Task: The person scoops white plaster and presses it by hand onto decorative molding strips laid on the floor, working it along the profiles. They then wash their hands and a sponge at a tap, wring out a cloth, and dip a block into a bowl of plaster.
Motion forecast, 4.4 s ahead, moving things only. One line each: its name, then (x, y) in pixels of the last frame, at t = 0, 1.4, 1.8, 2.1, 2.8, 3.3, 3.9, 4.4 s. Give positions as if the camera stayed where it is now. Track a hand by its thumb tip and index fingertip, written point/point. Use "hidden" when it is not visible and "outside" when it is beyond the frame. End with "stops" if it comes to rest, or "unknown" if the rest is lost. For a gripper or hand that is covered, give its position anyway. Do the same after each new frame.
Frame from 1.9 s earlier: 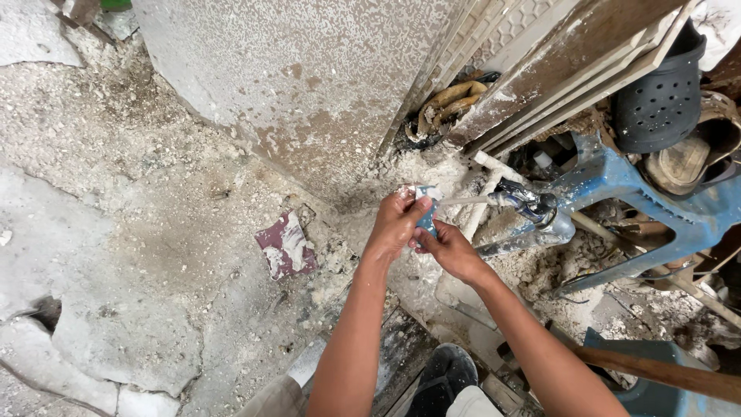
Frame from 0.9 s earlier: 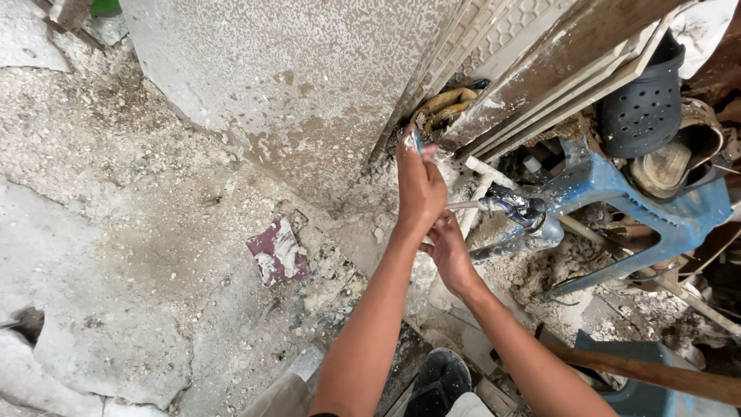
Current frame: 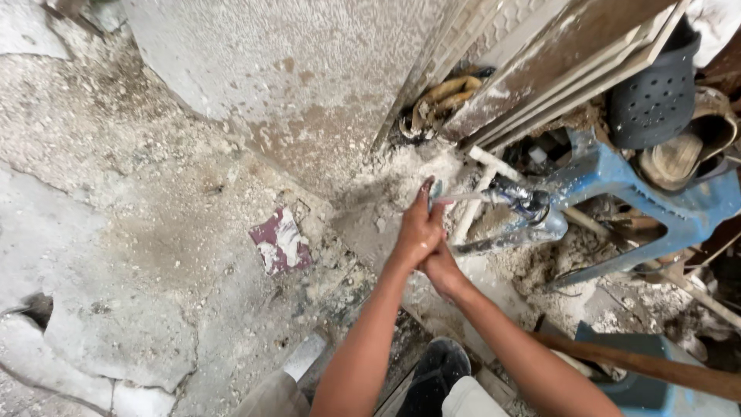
small blue plastic scraper: (435, 193) (430, 181) (426, 109) (445, 81) (428, 167) (446, 85) (436, 185) (438, 185)
left hand: (441, 207)/(436, 187) (416, 184)/(434, 198) (437, 119)/(416, 94) (443, 86)/(434, 55) (436, 173)/(391, 145) (454, 108)/(435, 78) (436, 162)/(423, 136) (444, 173)/(439, 140)
right hand: (412, 244)/(407, 225) (430, 203)/(435, 194) (441, 173)/(434, 152) (443, 148)/(445, 143) (446, 203)/(450, 185) (439, 146)/(447, 139) (426, 212)/(437, 219) (440, 198)/(427, 205)

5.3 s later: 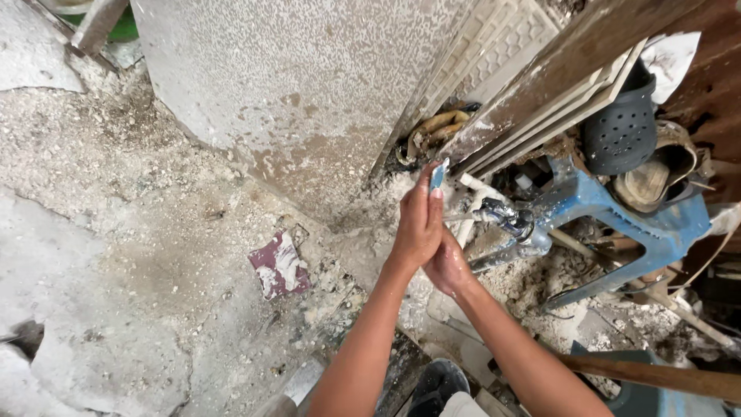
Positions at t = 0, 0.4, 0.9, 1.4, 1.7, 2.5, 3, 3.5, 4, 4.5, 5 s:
small blue plastic scraper: (438, 180) (424, 218) (420, 201) (454, 142) (440, 170) (410, 231) (422, 228) (410, 243) (386, 258) (392, 241) (416, 224)
maroon plastic scraper sheet: (279, 265) (279, 265) (279, 265) (279, 265) (279, 265) (279, 265) (279, 265) (283, 258) (358, 237) (372, 236) (379, 229)
left hand: (437, 190)/(432, 160) (432, 200)/(431, 184) (430, 173)/(424, 169) (452, 161)/(443, 114) (451, 218)/(447, 173) (383, 206)/(384, 215) (274, 275)/(241, 280) (280, 276)/(256, 272) (371, 256)/(361, 239) (390, 260)/(391, 251) (391, 251)/(387, 238)
right hand: (432, 219)/(414, 209) (432, 233)/(431, 237) (431, 229)/(424, 223) (431, 227)/(418, 215) (413, 249)/(405, 234) (413, 229)/(418, 226) (413, 226)/(418, 223) (405, 234)/(405, 231) (378, 248)/(386, 251) (385, 238)/(399, 240) (408, 216)/(417, 223)

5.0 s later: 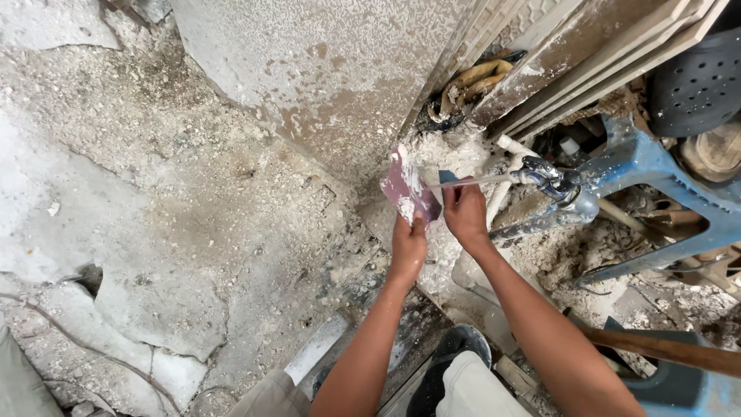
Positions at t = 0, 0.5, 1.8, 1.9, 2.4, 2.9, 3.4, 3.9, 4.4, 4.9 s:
small blue plastic scraper: (448, 185) (445, 177) (428, 216) (438, 206) (428, 207) (435, 183) (433, 176) (447, 160) (444, 178) (446, 195)
maroon plastic scraper sheet: (409, 190) (431, 203) (408, 174) (409, 175) (416, 169) (419, 191) (421, 191) (427, 194) (418, 188) (436, 196)
left hand: (420, 214)/(416, 200) (432, 221)/(422, 193) (395, 186)/(394, 171) (396, 186)/(396, 170) (400, 188)/(403, 172) (423, 199)/(417, 178) (419, 203)/(406, 180) (419, 206)/(408, 184) (415, 202)/(407, 180) (433, 225)/(428, 201)
right hand: (440, 177)/(449, 184) (440, 171)/(447, 171) (427, 216)/(430, 215) (433, 211)/(439, 212) (429, 205)/(426, 197) (427, 175)/(428, 179) (424, 162)/(430, 154) (440, 151)/(444, 148) (443, 148)/(456, 135) (437, 166)/(424, 179)

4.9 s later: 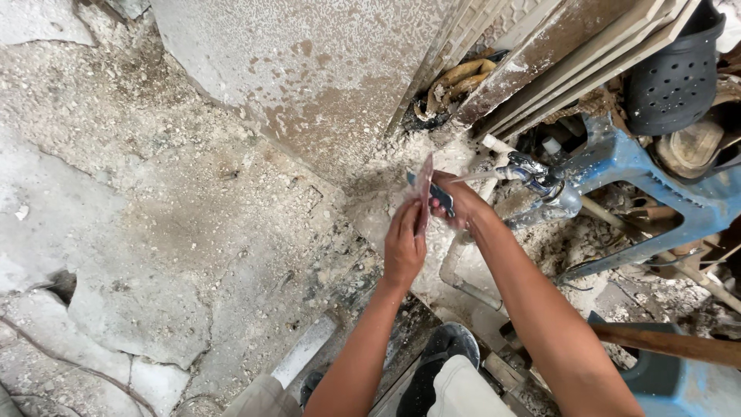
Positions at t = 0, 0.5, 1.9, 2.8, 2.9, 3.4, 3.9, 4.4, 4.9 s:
small blue plastic scraper: (433, 193) (455, 203) (422, 168) (410, 168) (424, 161) (425, 179) (424, 167) (432, 176) (457, 193)
maroon plastic scraper sheet: (424, 195) (425, 186) (403, 180) (401, 183) (416, 201) (406, 188) (429, 203) (432, 199) (422, 185)
left hand: (421, 224)/(416, 200) (429, 221)/(433, 190) (400, 172)/(406, 164) (399, 180)/(411, 177) (404, 186)/(413, 187) (400, 186)/(404, 184) (434, 222)/(427, 202) (429, 198)/(418, 187) (452, 190)/(441, 167)
right hand: (424, 165)/(411, 179) (447, 161)/(428, 172) (422, 172)/(424, 164) (413, 168)/(415, 165) (417, 165)/(421, 160) (423, 170)/(427, 167) (424, 174)/(425, 162) (427, 191)/(426, 176) (459, 191)/(444, 181)

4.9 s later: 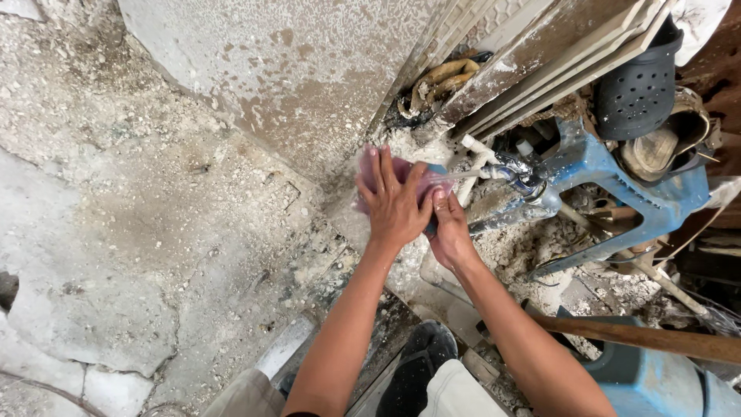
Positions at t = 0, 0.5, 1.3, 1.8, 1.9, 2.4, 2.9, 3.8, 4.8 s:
small blue plastic scraper: (437, 191) (420, 175) (453, 177) (457, 185) (448, 181) (446, 143) (444, 172) (441, 216) (442, 188)
maroon plastic scraper sheet: (402, 183) (382, 218) (403, 179) (415, 188) (410, 191) (389, 181) (381, 227) (400, 230) (410, 185)
left hand: (432, 188)/(421, 165) (358, 175)/(362, 183) (370, 144)/(354, 137) (432, 147)/(429, 145) (425, 155)/(420, 174) (478, 183)/(484, 150) (490, 184)/(488, 177) (414, 174)/(408, 179) (449, 191)/(444, 186)
right hand: (439, 190)/(423, 179) (413, 181)/(414, 167) (430, 174)/(430, 180) (432, 184)/(420, 190) (427, 183)/(419, 187) (426, 185)/(425, 187) (413, 222)/(406, 222) (423, 221)/(413, 233) (435, 202)/(453, 188)

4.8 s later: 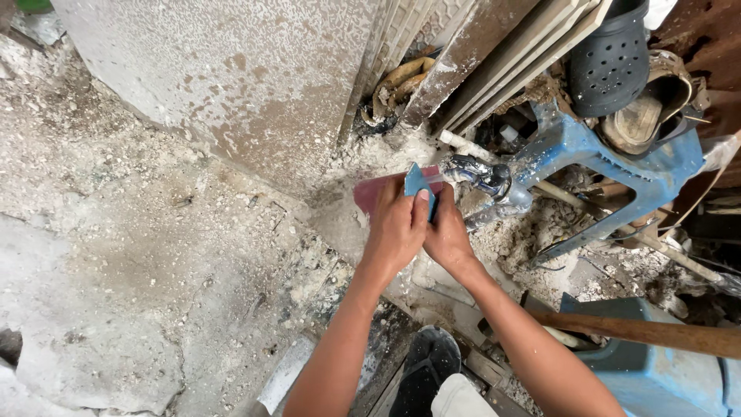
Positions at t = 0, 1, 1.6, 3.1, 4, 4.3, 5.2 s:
small blue plastic scraper: (419, 190) (401, 188) hidden hidden hidden hidden hidden
maroon plastic scraper sheet: (386, 191) (343, 232) hidden hidden hidden hidden hidden
left hand: (424, 193)/(421, 188) (412, 256)/(374, 196) unknown
right hand: (415, 205)/(432, 187) (383, 216)/(375, 216) unknown

